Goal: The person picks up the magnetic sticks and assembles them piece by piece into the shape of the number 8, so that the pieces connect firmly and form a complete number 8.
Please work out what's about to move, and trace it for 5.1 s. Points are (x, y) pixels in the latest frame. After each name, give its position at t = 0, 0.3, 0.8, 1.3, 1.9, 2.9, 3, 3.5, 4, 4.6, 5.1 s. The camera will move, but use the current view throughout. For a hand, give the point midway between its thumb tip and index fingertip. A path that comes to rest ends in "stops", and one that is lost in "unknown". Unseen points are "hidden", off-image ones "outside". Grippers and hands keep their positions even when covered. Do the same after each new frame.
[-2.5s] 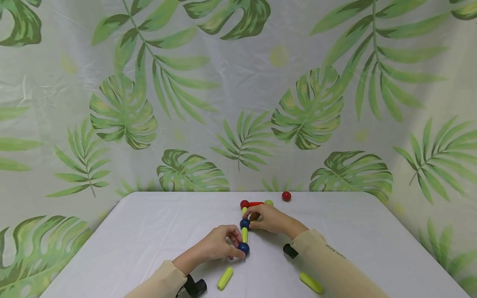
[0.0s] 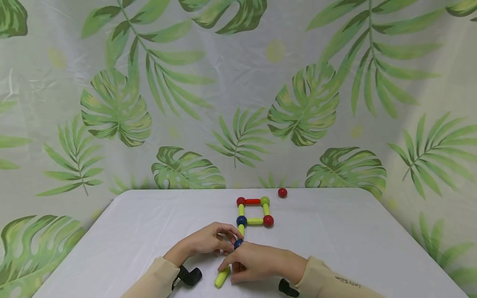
yellow-green magnetic stick: (222, 276) (224, 277) (234, 276) (242, 271) (257, 251) (261, 246) stops
right hand: (228, 275) (230, 275) (237, 275) (245, 271) (260, 251) (264, 246) stops

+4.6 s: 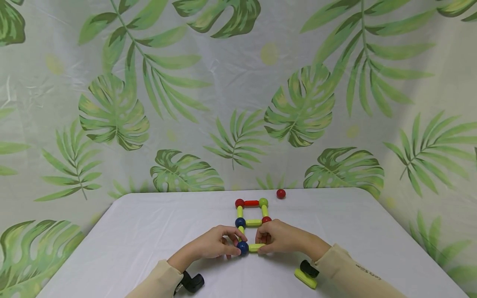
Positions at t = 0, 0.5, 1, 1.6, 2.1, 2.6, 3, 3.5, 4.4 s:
red magnetic ball: (281, 194) (281, 194) (281, 194) (281, 194) (281, 194) (280, 193) (280, 196) (279, 198) (286, 207)
right hand: (261, 247) (261, 247) (266, 228) (283, 197) (281, 193) (283, 193) (282, 194) (280, 198) (286, 208)

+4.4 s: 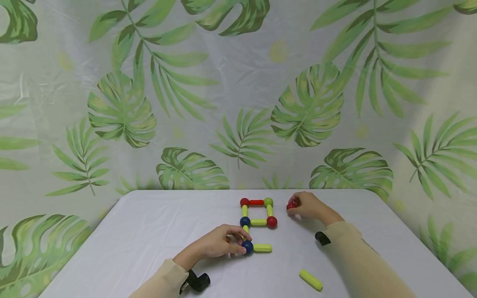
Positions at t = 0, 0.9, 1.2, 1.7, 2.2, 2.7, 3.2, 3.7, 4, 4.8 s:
red magnetic ball: (291, 208) (290, 224) (288, 232) (282, 241) (278, 246) stops
left hand: (251, 244) (251, 244) (251, 244) (251, 244) (251, 244) (251, 244) (251, 228) stops
right hand: (292, 209) (289, 226) (287, 233) (282, 243) (278, 247) (277, 248) (276, 248) (282, 249) (291, 255) (304, 275)

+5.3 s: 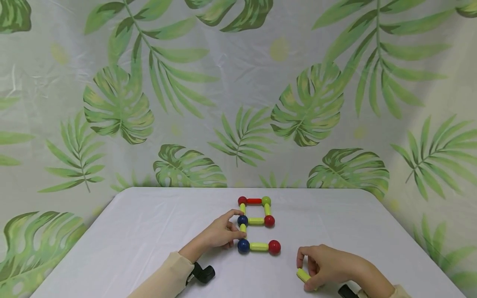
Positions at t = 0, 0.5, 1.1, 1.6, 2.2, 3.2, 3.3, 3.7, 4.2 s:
yellow-green magnetic stick: (307, 279) (304, 277) (304, 275) (303, 271) (300, 261) (284, 235) (281, 233) (276, 230) (273, 231)
right hand: (306, 276) (306, 275) (304, 272) (303, 267) (300, 258) (286, 233) (284, 232) (278, 230) (275, 232)

